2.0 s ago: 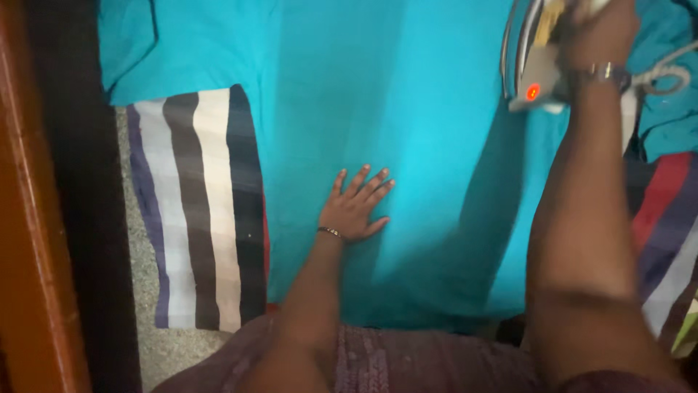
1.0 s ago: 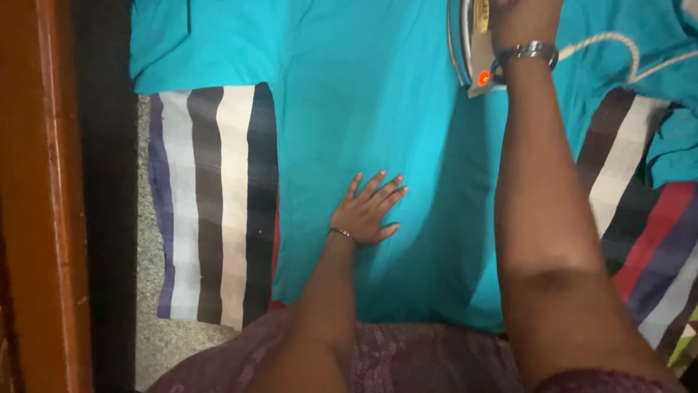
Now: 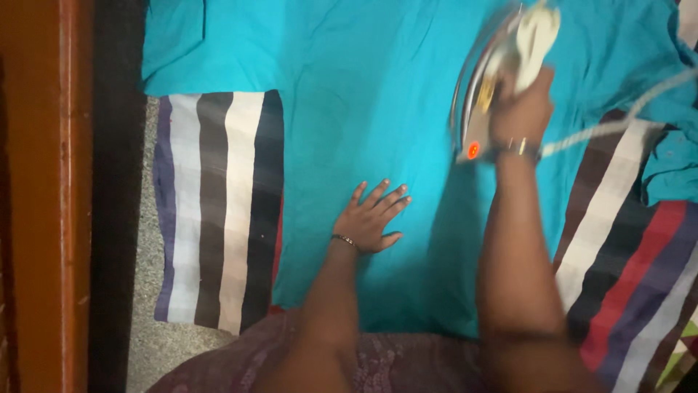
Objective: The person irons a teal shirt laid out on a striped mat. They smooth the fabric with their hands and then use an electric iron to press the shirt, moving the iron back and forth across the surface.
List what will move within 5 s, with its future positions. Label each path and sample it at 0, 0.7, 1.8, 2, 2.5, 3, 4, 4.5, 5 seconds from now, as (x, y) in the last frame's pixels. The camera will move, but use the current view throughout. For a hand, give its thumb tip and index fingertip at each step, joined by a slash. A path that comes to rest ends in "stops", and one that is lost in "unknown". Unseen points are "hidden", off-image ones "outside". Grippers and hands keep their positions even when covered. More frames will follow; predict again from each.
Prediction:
white and chrome electric iron: (505, 83) (545, 31) (553, 49) (551, 78) (545, 141) (551, 143) (566, 147) (522, 252) (516, 339)
left hand: (399, 234)/(407, 198) (400, 232)/(407, 196) (402, 232)/(409, 197) (402, 229)/(410, 194) (402, 230)/(410, 194) (407, 228)/(413, 197) (484, 337)/(484, 332) outside outside/(467, 391)
right hand: (505, 71)/(529, 70) outside (596, 16)/outside (576, 65)/(601, 43) (563, 142)/(583, 129) unknown

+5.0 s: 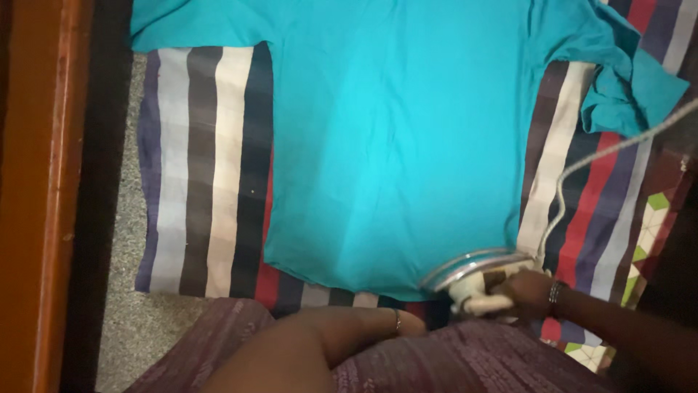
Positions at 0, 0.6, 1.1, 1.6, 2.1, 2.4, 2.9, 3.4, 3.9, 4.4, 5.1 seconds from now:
white and chrome electric iron: (482, 284) (386, 188) (347, 151) (374, 5) (351, 85) (371, 29) outside (327, 74) outside outside outside
left hand: (433, 345)/(439, 341) (291, 272)/(289, 270) (314, 276)/(332, 271) (302, 275)/(322, 270) (287, 275)/(307, 272) (286, 276)/(306, 275) (279, 279)/(307, 276) (280, 270)/(301, 269) (282, 269)/(305, 264) (279, 268)/(301, 264) (278, 266)/(296, 262)
right hand: (499, 314)/(497, 301) (389, 205)/(389, 188) (346, 161)/(367, 134) outside (343, 108)/(375, 73) (353, 34)/(400, 16) outside (324, 79)/(347, 42) outside outside outside

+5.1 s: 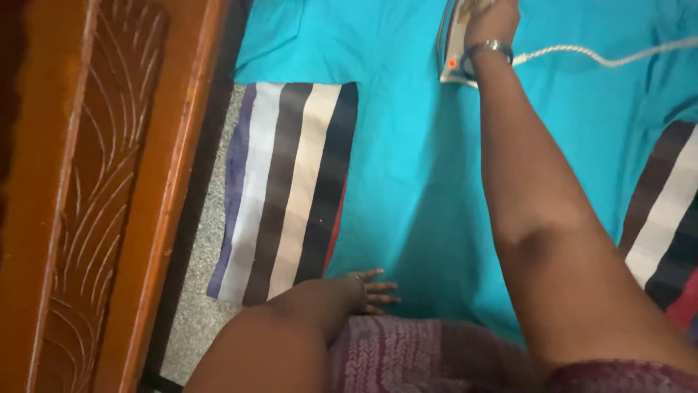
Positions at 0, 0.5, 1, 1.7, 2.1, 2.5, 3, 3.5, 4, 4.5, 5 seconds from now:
white and chrome electric iron: (467, 31) (410, 167) (405, 136) (402, 232) (403, 255) (399, 288) (482, 192) (545, 171) (543, 173) (540, 167) (529, 180)
left hand: (351, 324)/(368, 321) (358, 319)/(373, 314) (360, 326)/(372, 320) (312, 233)/(315, 223) (314, 222)/(314, 214) (339, 170)/(340, 164) (358, 207)/(358, 207) (423, 294)/(427, 286) (424, 299)/(427, 293) (346, 264)/(352, 257) (343, 266)/(342, 266)
right hand: outside (413, 168)/(425, 131) (403, 133)/(406, 101) (405, 242)/(399, 214) (402, 268)/(396, 243) (402, 303)/(395, 297) (488, 195)/(497, 204) (580, 159)/(559, 183) (576, 157)/(557, 182) (578, 148)/(558, 172) (567, 162)/(546, 185)

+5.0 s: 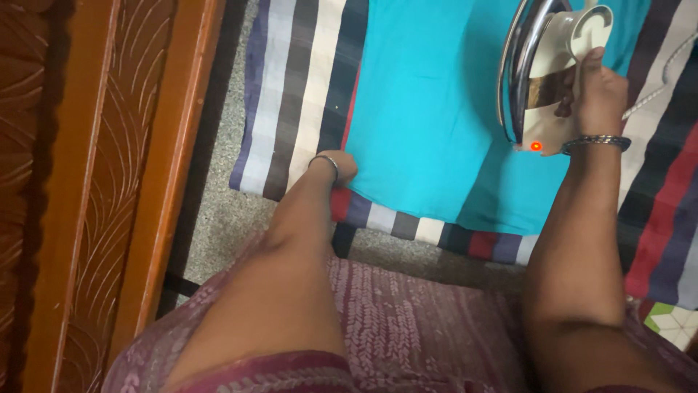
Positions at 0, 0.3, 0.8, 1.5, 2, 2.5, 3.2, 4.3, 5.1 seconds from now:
white and chrome electric iron: (553, 76) (570, 78) (533, 82) (428, 106) (438, 65) (408, 100) (393, 120) (471, 112) (485, 185)
left hand: (343, 177)/(342, 178) (389, 189)/(390, 186) (399, 242)/(435, 216) (394, 242)/(426, 218) (401, 224)/(409, 215) (300, 107)/(295, 99) (305, 110)/(296, 95) (417, 83)/(417, 57) (478, 198)/(492, 170)
right hand: (600, 52)/(569, 84) (627, 44)/(587, 82) (578, 52)/(545, 74) (423, 118)/(450, 87) (437, 76)/(460, 37) (412, 114)/(427, 86) (404, 130)/(401, 103) (464, 129)/(466, 114) (478, 202)/(491, 184)

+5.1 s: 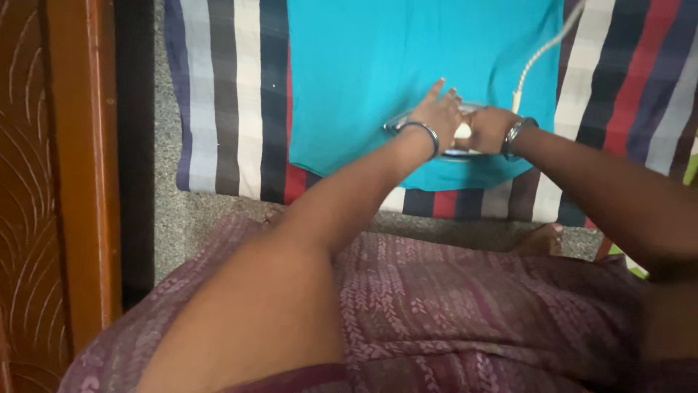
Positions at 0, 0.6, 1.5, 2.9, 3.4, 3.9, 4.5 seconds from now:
white and chrome electric iron: (456, 130) (465, 206) (491, 115) (476, 135) (458, 191) (393, 105) (389, 146)
left hand: (451, 143)/(459, 113) (428, 137)/(421, 112) (394, 227)/(425, 203) (469, 148)/(476, 130) (447, 203)/(452, 187) (378, 117)/(384, 100) (368, 152)/(377, 142)
right hand: (452, 148)/(462, 128) (474, 221)/(471, 199) (499, 134)/(507, 110) (473, 154)/(480, 139) (458, 205)/(459, 189) (383, 121)/(390, 100) (381, 162)/(390, 149)

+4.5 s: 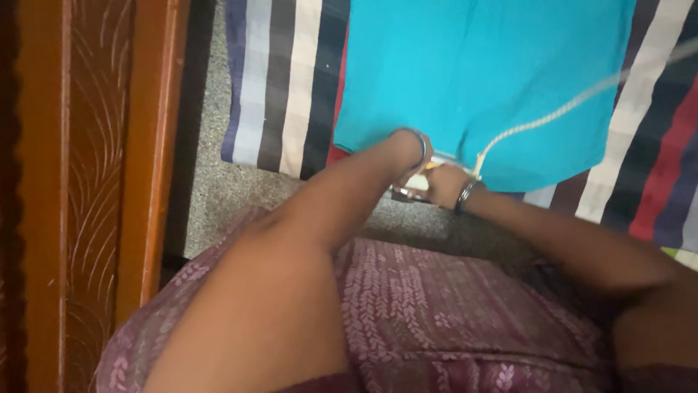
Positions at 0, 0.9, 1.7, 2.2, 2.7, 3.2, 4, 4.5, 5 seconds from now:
white and chrome electric iron: (419, 178) (370, 129) (386, 155) (453, 86) (498, 71) (558, 83) (545, 94) (551, 82) (539, 93)
left hand: (397, 183)/(407, 173) (358, 117)/(363, 108) (328, 72)/(327, 63) (385, 126)/(410, 94) (385, 165)/(408, 113) (432, 174)/(435, 161) (419, 125)/(417, 114) (406, 143)/(406, 128) (459, 89)/(457, 90)
right hand: (409, 194)/(419, 179) (354, 139)/(373, 130) (381, 155)/(395, 149) (456, 76)/(468, 58) (508, 61)/(518, 57) (578, 60)/(588, 69) (549, 76)/(596, 59) (544, 73)/(607, 40) (535, 94)/(591, 57)

